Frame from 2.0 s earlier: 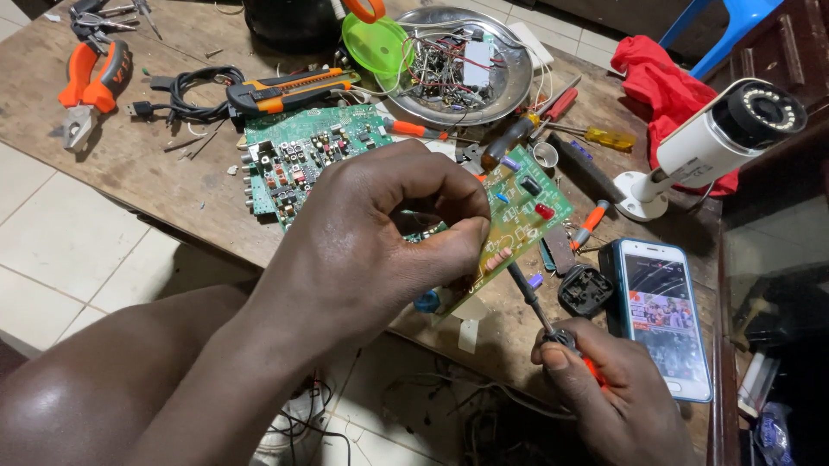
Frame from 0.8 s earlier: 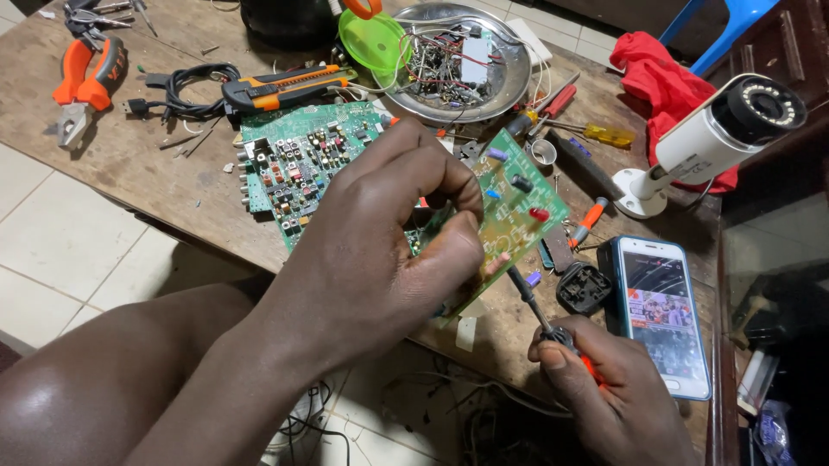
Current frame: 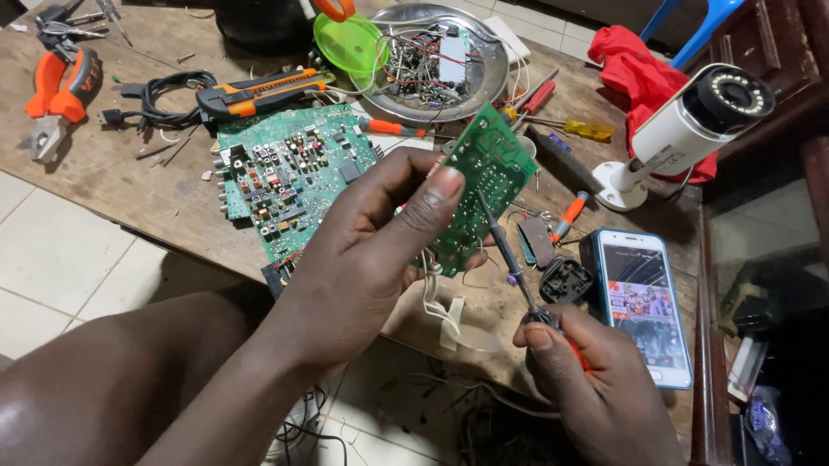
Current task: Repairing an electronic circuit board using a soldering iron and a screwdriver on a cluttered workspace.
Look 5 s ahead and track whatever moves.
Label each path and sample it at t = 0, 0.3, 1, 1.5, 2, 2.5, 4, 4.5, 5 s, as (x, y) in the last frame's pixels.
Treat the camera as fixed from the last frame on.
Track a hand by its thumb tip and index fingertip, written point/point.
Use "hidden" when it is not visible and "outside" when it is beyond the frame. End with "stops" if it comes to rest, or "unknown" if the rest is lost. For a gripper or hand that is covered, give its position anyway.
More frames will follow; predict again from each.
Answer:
small green circuit board with white wires: (471, 192) (471, 195) (465, 193) (473, 184) (476, 173) (450, 192) (481, 163) (483, 205) (486, 208)
left hand: (444, 182)/(475, 190) (431, 174)/(478, 186) (423, 168)/(480, 195) (443, 181)/(445, 234) (442, 181)/(437, 238) (411, 158)/(467, 177) (459, 193)/(463, 194) (508, 250)/(466, 191) (518, 264)/(476, 188)
right hand: (536, 332)/(519, 358) (542, 331)/(521, 350) (534, 333)/(542, 364) (523, 336)/(533, 371) (512, 337)/(531, 369) (512, 333)/(512, 355) (516, 332)/(518, 347) (528, 335)/(518, 353) (536, 329)/(524, 358)

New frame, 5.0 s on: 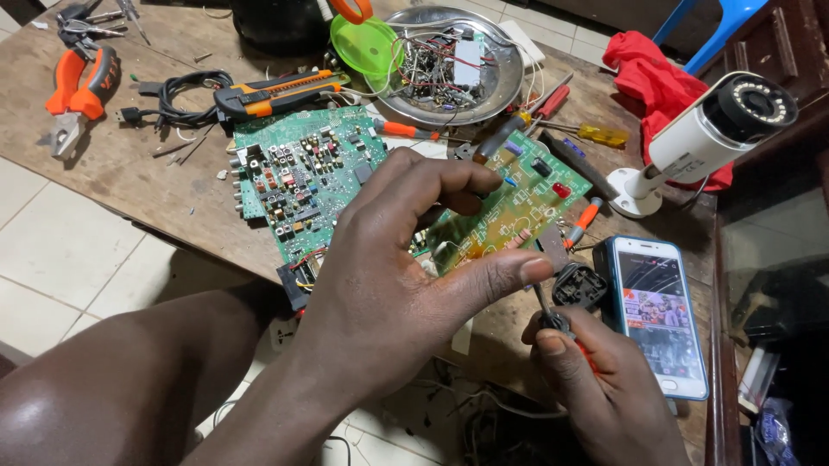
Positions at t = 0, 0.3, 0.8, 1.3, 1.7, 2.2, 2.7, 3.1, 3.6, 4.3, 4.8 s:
small green circuit board with white wires: (508, 214) (511, 212) (503, 226) (490, 230) (493, 227) (496, 232) (491, 230) (472, 222) (474, 222) (468, 220) (452, 208)
soldering iron with orange and black handle: (553, 324) (556, 324) (551, 329) (545, 329) (544, 326) (546, 325) (545, 327) (528, 325) (524, 326) (520, 323) (536, 324)
left hand: (540, 271)/(496, 193) (525, 250)/(502, 204) (478, 223)/(480, 226) (467, 228)/(466, 235) (468, 225)/(462, 233) (464, 222)/(471, 224) (468, 237)/(459, 235) (451, 228)/(447, 230) (447, 222)/(444, 232) (444, 220)/(444, 226) (438, 194)/(449, 188)
right hand: (547, 335)/(534, 364) (549, 334)/(529, 357) (541, 342)/(531, 367) (537, 343)/(536, 362) (535, 341)/(533, 368) (539, 338)/(532, 370) (535, 342)/(533, 363) (517, 340)/(535, 374) (512, 342)/(516, 356) (506, 340)/(515, 355) (524, 339)/(515, 368)

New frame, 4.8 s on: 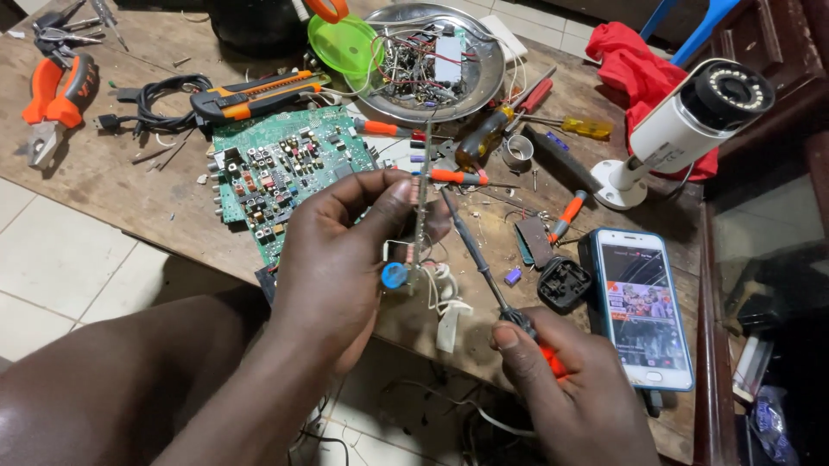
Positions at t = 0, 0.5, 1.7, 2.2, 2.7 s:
small green circuit board with white wires: (422, 207) (429, 204) (441, 206) stops
soldering iron with orange and black handle: (514, 321) (527, 323) (542, 319) stops
left hand: (406, 194)/(419, 187) (413, 198)/(449, 194) (402, 164)/(460, 154) (403, 162)/(460, 176) (397, 165)/(453, 160)
right hand: (501, 337)/(495, 365) (515, 337)/(535, 386) (529, 329)/(546, 383) (528, 334)/(546, 365) (527, 338)/(543, 359)

